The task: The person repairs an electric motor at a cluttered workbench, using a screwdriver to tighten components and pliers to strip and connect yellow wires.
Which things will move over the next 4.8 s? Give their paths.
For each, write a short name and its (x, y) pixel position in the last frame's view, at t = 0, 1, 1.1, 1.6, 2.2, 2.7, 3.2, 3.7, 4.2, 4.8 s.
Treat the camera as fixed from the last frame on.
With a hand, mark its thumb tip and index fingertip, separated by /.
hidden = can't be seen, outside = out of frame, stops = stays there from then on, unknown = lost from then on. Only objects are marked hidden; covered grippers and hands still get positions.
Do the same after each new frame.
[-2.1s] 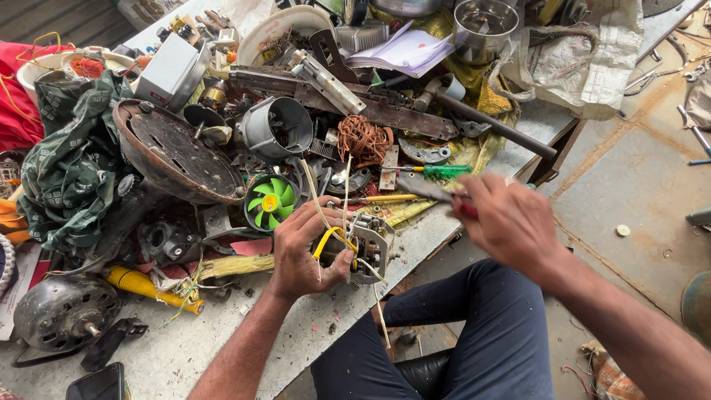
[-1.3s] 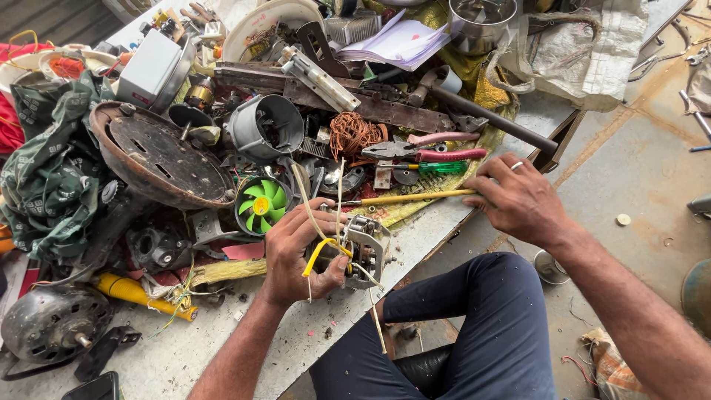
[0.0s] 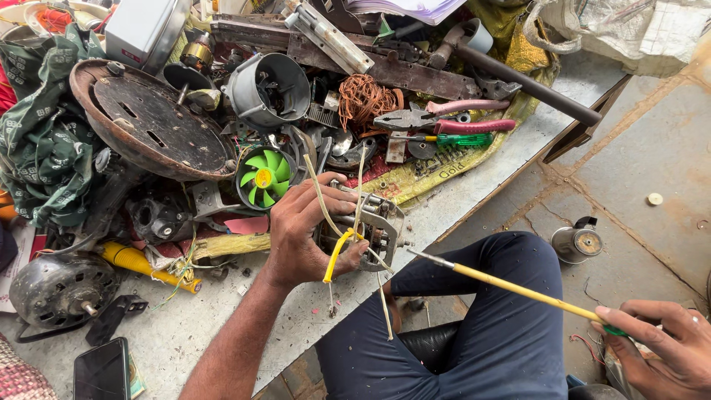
long yellow screwdriver with green handle: (528, 293) (533, 288) (533, 289) (535, 287) (541, 278) (556, 281) (556, 291) (554, 285) (554, 277) (545, 271)
right hand: (599, 328)/(604, 309) (612, 330)/(613, 303) (609, 330)/(611, 304) (617, 344)/(617, 303) (627, 310)/(609, 288) (642, 313)/(648, 287) (646, 330)/(646, 325) (634, 323)/(642, 305) (633, 312)/(645, 284) (617, 295)/(617, 277)

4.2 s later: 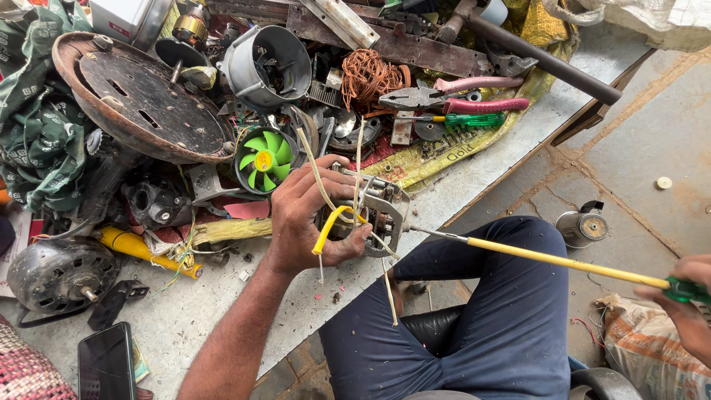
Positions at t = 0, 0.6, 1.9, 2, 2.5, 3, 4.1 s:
long yellow screwdriver with green handle: (561, 262) (556, 255) (549, 241) (549, 243) (543, 237) (545, 237) (543, 230)
right hand: (640, 297)/(654, 270) (629, 282)/(629, 264) (624, 253)/(622, 242) (628, 253)/(625, 242) (609, 258)/(609, 243) (614, 254)/(630, 262) (611, 243)/(608, 227)

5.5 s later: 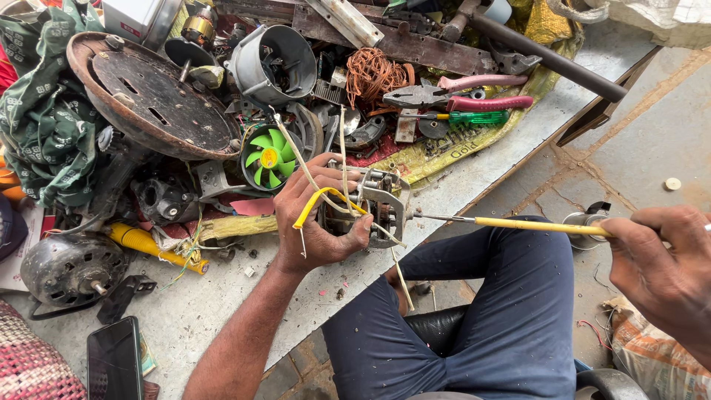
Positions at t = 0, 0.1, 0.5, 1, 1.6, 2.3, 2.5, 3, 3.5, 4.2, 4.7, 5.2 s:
long yellow screwdriver with green handle: (550, 227) (550, 226) (551, 228) (547, 221) (545, 231) (561, 225) (567, 239) (584, 258) (559, 253) (563, 271) stops
right hand: (609, 233)/(610, 219) (595, 251)/(599, 220) (595, 239)/(594, 222) (580, 230)/(590, 223) (589, 228)/(589, 221) (641, 235)/(611, 213) (632, 247)/(646, 220) (650, 284)/(640, 264) (640, 314)/(626, 285) (655, 319)/(648, 297) (648, 312)/(646, 289) (654, 318)/(651, 296)

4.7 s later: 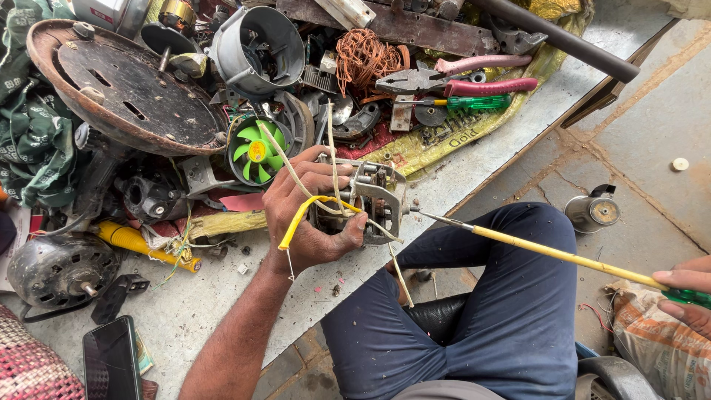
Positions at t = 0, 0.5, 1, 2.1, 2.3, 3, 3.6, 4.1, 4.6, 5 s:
long yellow screwdriver with green handle: (567, 257) (565, 254) (564, 245) (569, 242) (570, 244) (577, 251) (568, 252) (569, 254) (571, 255) (576, 251)
right hand: (654, 294)/(652, 271) (661, 299)/(657, 278) (667, 280)/(648, 252) (679, 272)/(655, 253) (673, 278)/(655, 259) (675, 285)/(668, 275) (683, 282)/(679, 279) (669, 286)/(671, 283) stops

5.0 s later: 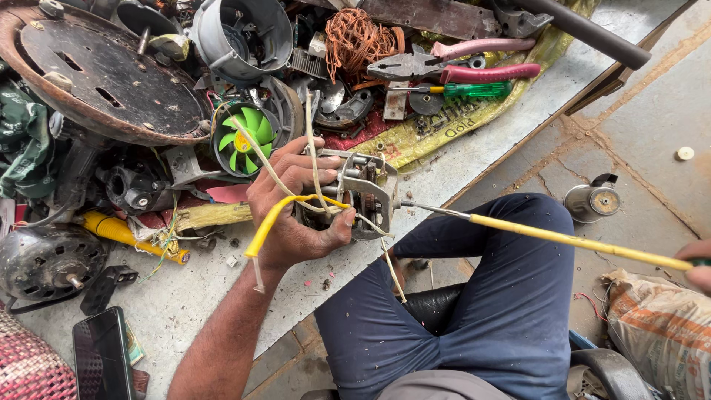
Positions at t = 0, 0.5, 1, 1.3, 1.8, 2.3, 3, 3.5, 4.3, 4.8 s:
small electric motor with yellow and white wires: (354, 197) (355, 194) (344, 192) (331, 188) (309, 199) (317, 202) (328, 195) (332, 196) (328, 191) (322, 177)
long yellow screwdriver with green handle: (574, 241) (541, 151) (529, 144) (508, 85) (427, 39) stops
left hand: (355, 207)/(330, 178) (354, 203)/(333, 175) (338, 196)/(323, 167) (302, 193)/(296, 163) (277, 210)/(280, 162) (284, 206)/(285, 166) (320, 212)/(304, 175) (324, 214)/(308, 177) (307, 193)/(300, 159) (273, 165)/(287, 136)
right hand: (663, 277)/(673, 274) (604, 199)/(627, 182) (608, 174)/(632, 158) (573, 136)/(596, 120) (456, 86)/(473, 61) (387, 223)/(392, 207) (371, 187)/(355, 169) (372, 187)/(354, 168) (398, 157)/(395, 129) (351, 241)/(374, 176)

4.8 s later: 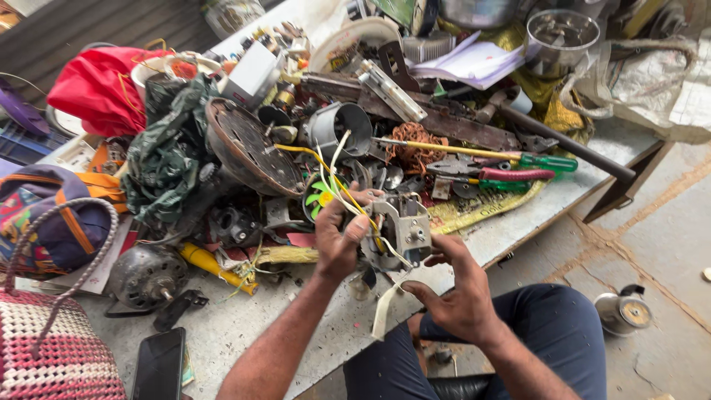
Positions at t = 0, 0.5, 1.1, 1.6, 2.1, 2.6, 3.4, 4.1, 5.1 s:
small electric motor with yellow and white wires: (393, 233) (412, 231) (413, 225) (406, 222) (406, 228) (409, 222) (426, 216) (424, 246) (431, 248)
long yellow screwdriver with green handle: (475, 152) (475, 152) (475, 152) (475, 152) (475, 152) (482, 149) (534, 131) (551, 361) (519, 353)
left hand: (363, 219)/(371, 203) (366, 222)/(384, 204) (428, 260)/(387, 196) (407, 242)/(388, 193) (394, 248)/(397, 194) (405, 224)/(398, 187) (428, 255)/(411, 185) (404, 289)/(424, 208) (439, 267)/(434, 212)
right hand: (408, 287)/(432, 236) (434, 267)/(452, 226) (425, 268)/(451, 223) (463, 241)/(458, 227) (448, 213)/(453, 217) (562, 156)/(551, 142) (606, 170)/(622, 162) outside/(627, 385) outside/(576, 383)

